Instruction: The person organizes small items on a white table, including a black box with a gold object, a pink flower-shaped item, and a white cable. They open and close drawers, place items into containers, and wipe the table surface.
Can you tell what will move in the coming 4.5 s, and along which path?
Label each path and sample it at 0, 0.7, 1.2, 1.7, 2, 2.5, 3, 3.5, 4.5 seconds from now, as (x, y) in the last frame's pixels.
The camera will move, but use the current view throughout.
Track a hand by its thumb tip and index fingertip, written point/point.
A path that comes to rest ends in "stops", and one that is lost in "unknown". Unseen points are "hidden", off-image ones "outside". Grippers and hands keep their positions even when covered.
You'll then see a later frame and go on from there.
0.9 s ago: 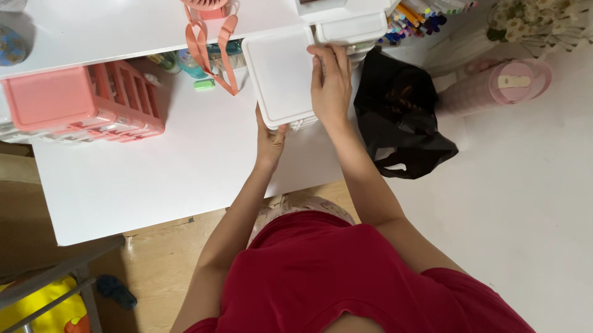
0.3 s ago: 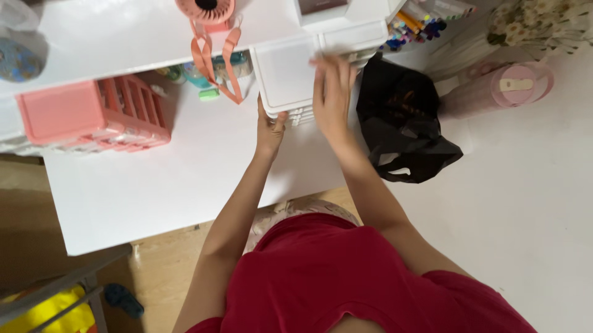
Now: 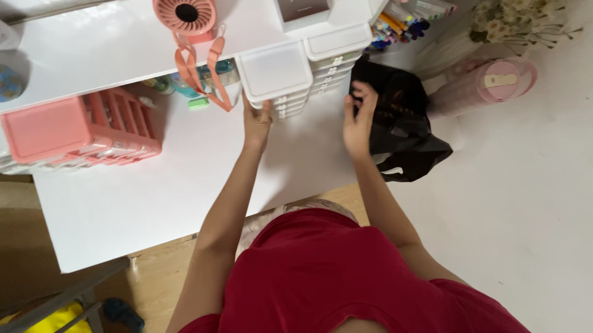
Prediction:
white mini drawer unit: (275, 79) (282, 82) (275, 82) (278, 82) (273, 65) stops
white mini drawer unit: (335, 56) (350, 66) (346, 70) (344, 69) (333, 53) stops
small green eraser-like item: (198, 104) (198, 104) (198, 104) (198, 104) (198, 104) (198, 104) (198, 104) (192, 117) (174, 153)
left hand: (270, 97)/(247, 83) (257, 98)/(253, 85) (252, 88)/(269, 77) (255, 86)/(276, 81) (269, 107)/(279, 108) (286, 155)/(287, 174) (232, 201)/(239, 196) (149, 193)/(159, 190) (168, 152)/(172, 150)
right hand: (347, 96)/(355, 83) (376, 71)/(360, 76) (373, 72)/(354, 71) (376, 66)/(349, 61) (379, 103)/(372, 88) (435, 117)/(438, 115) (199, 123)/(199, 122) (185, 92)/(177, 87) (168, 149)/(166, 149)

